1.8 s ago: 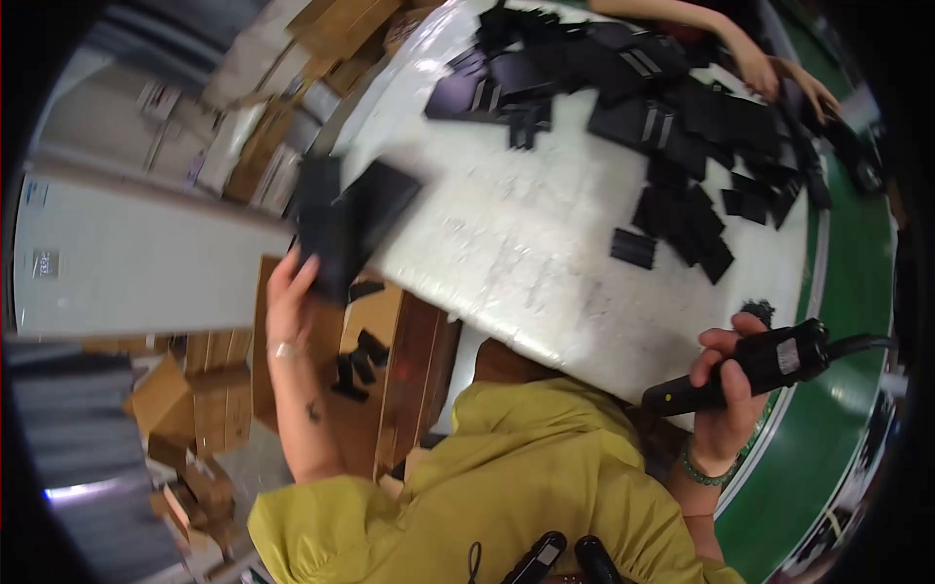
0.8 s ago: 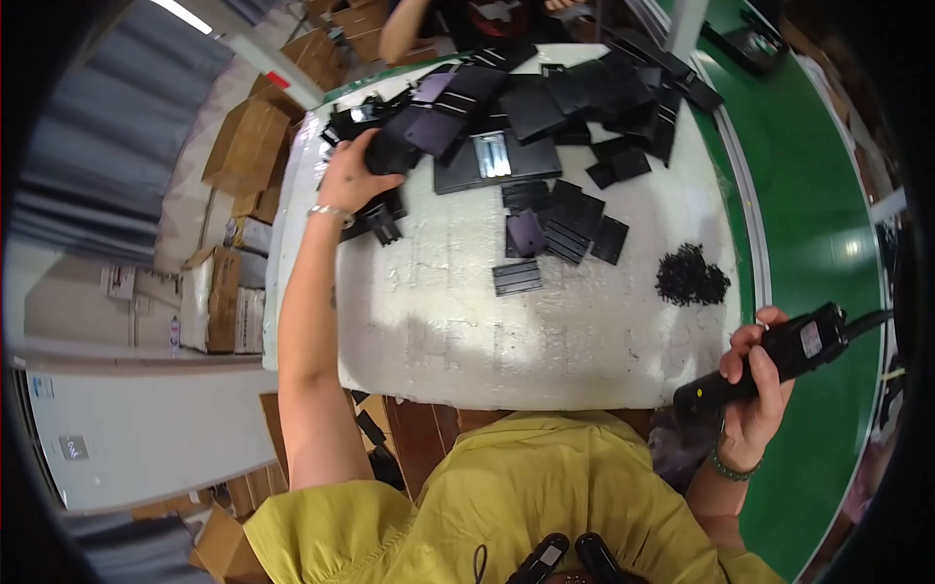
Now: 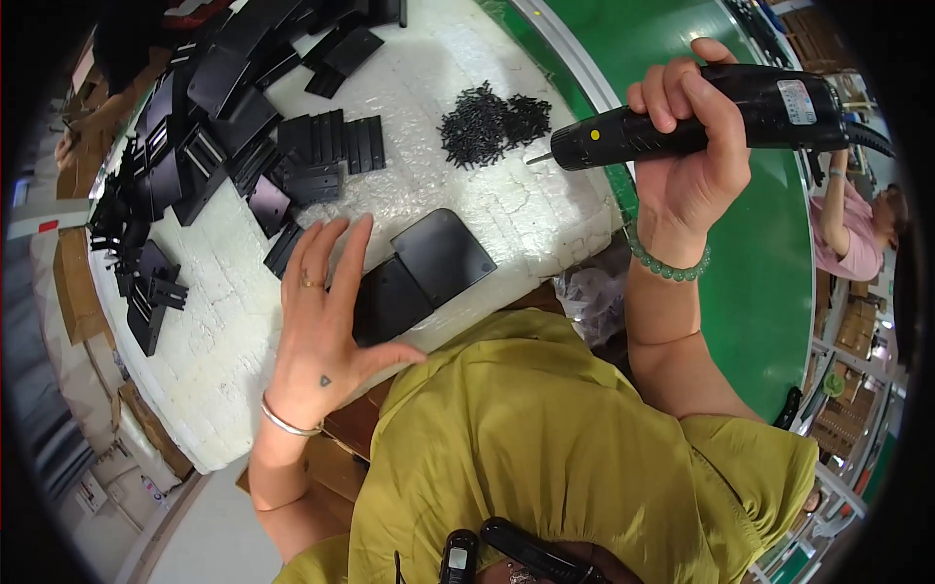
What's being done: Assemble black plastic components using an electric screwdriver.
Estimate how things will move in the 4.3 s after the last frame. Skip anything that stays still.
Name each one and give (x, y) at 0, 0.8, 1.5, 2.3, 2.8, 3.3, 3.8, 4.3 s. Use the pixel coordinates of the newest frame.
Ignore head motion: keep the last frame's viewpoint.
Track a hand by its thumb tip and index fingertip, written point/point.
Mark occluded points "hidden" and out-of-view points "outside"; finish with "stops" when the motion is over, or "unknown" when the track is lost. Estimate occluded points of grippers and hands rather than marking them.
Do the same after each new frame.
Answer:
black electric screwdriver: (701, 114) (700, 116) (739, 154) (452, 347) (379, 373) (319, 385) (580, 127) (661, 185)
black plastic panel assembly: (409, 282) (421, 282) (421, 282) (400, 288) (410, 284) (410, 280) (385, 277) (374, 284)
small black screw: hidden hidden (549, 152) (322, 347) hidden hidden hidden hidden
left hand: (411, 331)/(378, 228) (472, 171)/(482, 159) (530, 170)/(531, 160) (375, 280)/(338, 225) (417, 283)/(391, 247) (416, 281)/(392, 244) (376, 285)/(350, 239) (456, 246)/(438, 209)
right hand: (700, 85)/(692, 40) (677, 91)/(675, 52) (762, 140)/(765, 67) (572, 420)/(488, 341) (382, 366)/(286, 270) (319, 365)/(263, 315) (546, 125)/(534, 33) (700, 164)/(698, 63)

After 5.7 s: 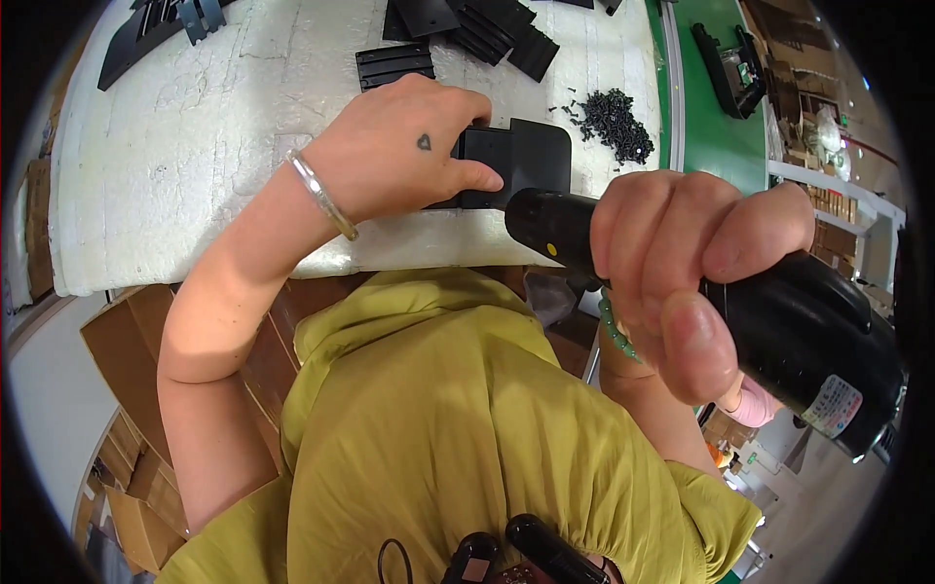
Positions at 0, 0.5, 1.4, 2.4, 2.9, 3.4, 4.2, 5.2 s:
black electric screwdriver: (709, 299) (724, 277) (643, 170) (721, 256) (757, 218) (768, 232) (772, 295) (722, 202)
black plastic panel assembly: (479, 165) (469, 158) (469, 142) (211, 159) (141, 181) stops
black plastic panel assembly: hidden hidden hidden outside (511, 193) (555, 158) (506, 174) (465, 185)
small black screw: hidden hidden hidden hidden hidden (660, 155) (645, 174) (497, 136)
left hand: (485, 177)/(473, 118) (478, 169)/(469, 114) (185, 224)/(301, 57) outside (407, 243)/(470, 145) (498, 197)/(557, 103) (578, 177)/(595, 167) (465, 186)/(462, 142)
right hand: (661, 321)/(739, 259) (613, 293)/(698, 225) (515, 269)/(542, 116) (681, 218)/(719, 186) (760, 200)/(783, 180) (782, 226)/(808, 198) (822, 373)/(857, 338) (707, 217)/(783, 116)

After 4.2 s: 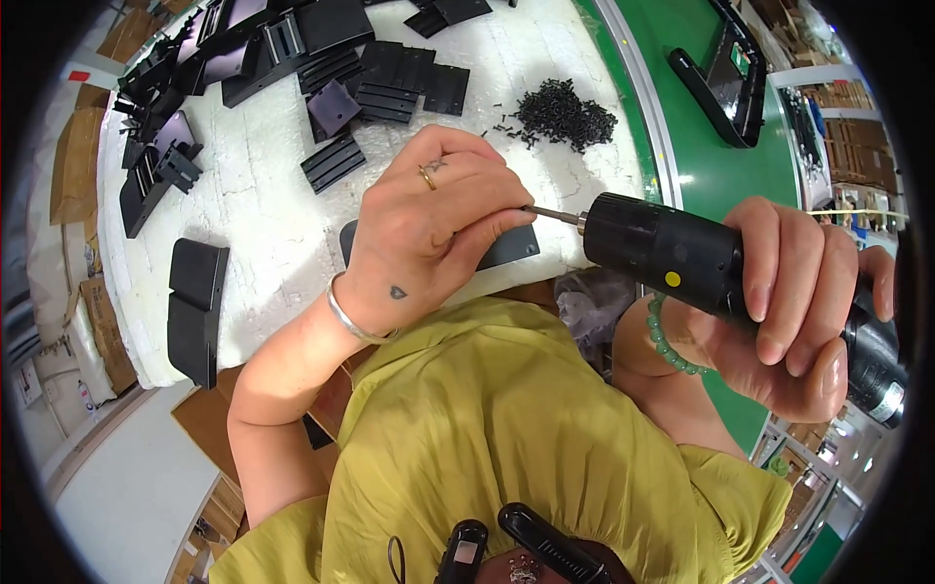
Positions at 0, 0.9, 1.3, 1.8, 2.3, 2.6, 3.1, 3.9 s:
black electric screwdriver: (738, 285) (520, 251) (470, 253) (581, 165) (636, 73) (701, 161) (650, 273) (510, 344)
black plastic panel assembly: (438, 241) (440, 244) (441, 242) (441, 239) (422, 229) (428, 233) (428, 233) (418, 233)
small black screw: (527, 209) (352, 261) hidden hidden hidden hidden hidden hidden
small black screw: hidden hidden hidden hidden (452, 135) (464, 158) (465, 205) (370, 302)
left hand: (513, 213)/(519, 200) (441, 244)/(427, 205) (453, 241)/(431, 207) (445, 244)/(428, 208) (432, 204)/(419, 159) (483, 177)/(476, 149) (465, 204)/(468, 191) (436, 238)/(417, 188)
right hand: (822, 376)/(876, 311) (529, 264)/(531, 103) (432, 257)/(468, 167) (526, 169)/(547, 70) (607, 47)/outside (750, 158)/(783, 45) (685, 347)/(795, 273) (510, 374)/(548, 314)

